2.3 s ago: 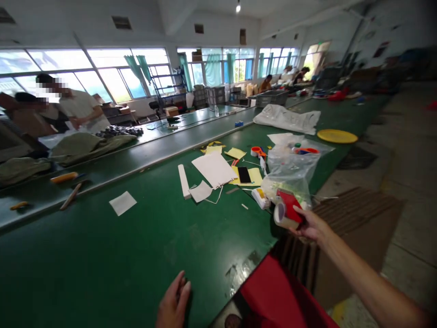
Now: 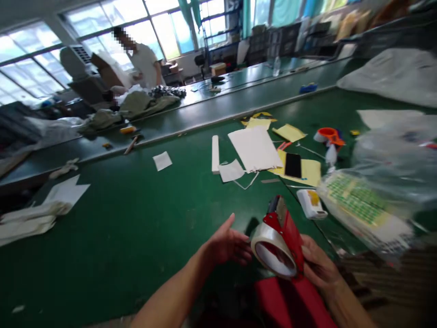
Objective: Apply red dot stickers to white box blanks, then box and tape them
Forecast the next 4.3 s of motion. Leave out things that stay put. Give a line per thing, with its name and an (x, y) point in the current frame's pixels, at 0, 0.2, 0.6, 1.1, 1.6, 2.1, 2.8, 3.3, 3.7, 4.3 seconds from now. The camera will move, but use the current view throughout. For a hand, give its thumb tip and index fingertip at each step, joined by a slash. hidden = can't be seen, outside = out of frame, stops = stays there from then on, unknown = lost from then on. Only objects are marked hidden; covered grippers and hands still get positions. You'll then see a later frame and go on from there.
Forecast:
red tape dispenser with clear tape: (279, 242) (243, 242) (183, 274) outside outside outside (80, 299) (81, 290) (82, 288) (99, 270)
left hand: (231, 215)/(249, 242) (212, 226)/(222, 246) (159, 269)/(169, 271) outside outside outside outside outside outside (58, 314)/(64, 294)
right hand: (301, 251)/(285, 241) (260, 245)/(248, 240) (193, 278)/(192, 283) outside outside outside/(100, 314) (140, 290)/(130, 271) (140, 283)/(128, 266) (126, 290)/(119, 273) (112, 275)/(126, 266)

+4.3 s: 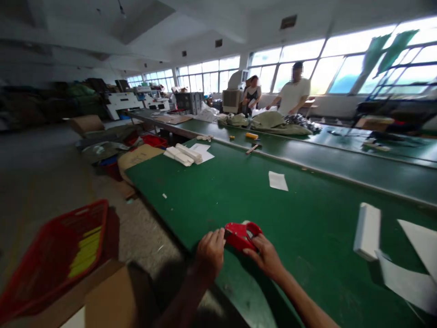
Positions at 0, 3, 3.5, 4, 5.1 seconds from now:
left hand: (220, 241)/(223, 231) outside outside outside outside

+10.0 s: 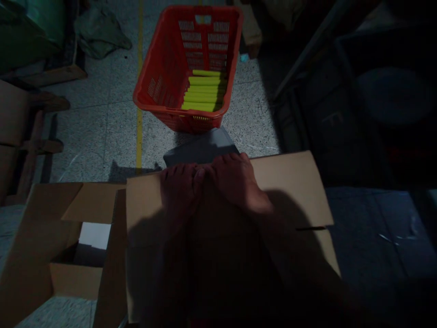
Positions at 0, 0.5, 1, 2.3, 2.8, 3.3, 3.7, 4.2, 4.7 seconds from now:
large brown cardboard box: (231, 246) (222, 233) (224, 234) (218, 231) (212, 234) (233, 234) (228, 231) (247, 231) (243, 235)
left hand: (201, 170)/(197, 169) (226, 160)/(214, 163) (229, 168)/(218, 169) (185, 179)/(174, 172) (185, 175)/(180, 177) (186, 175)/(178, 175) (185, 171)/(178, 169) (206, 224)/(182, 206) (205, 224)/(184, 204)
right hand: (214, 166)/(222, 168) (254, 156)/(264, 158) (256, 168)/(267, 168) unknown

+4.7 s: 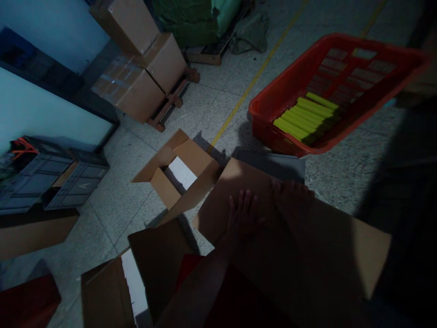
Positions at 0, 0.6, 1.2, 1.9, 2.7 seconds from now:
large brown cardboard box: (290, 246) (274, 237) (273, 232) (272, 224) (275, 223)
left hand: (264, 219)/(257, 198) (266, 221)/(257, 197) (263, 217)/(257, 196) (253, 209)/(240, 193) (229, 189)/(213, 181)
right hand: (276, 183)/(287, 188) (276, 182)/(289, 188) (280, 181)/(292, 186) (261, 195)/(285, 180) (261, 193)/(286, 177)

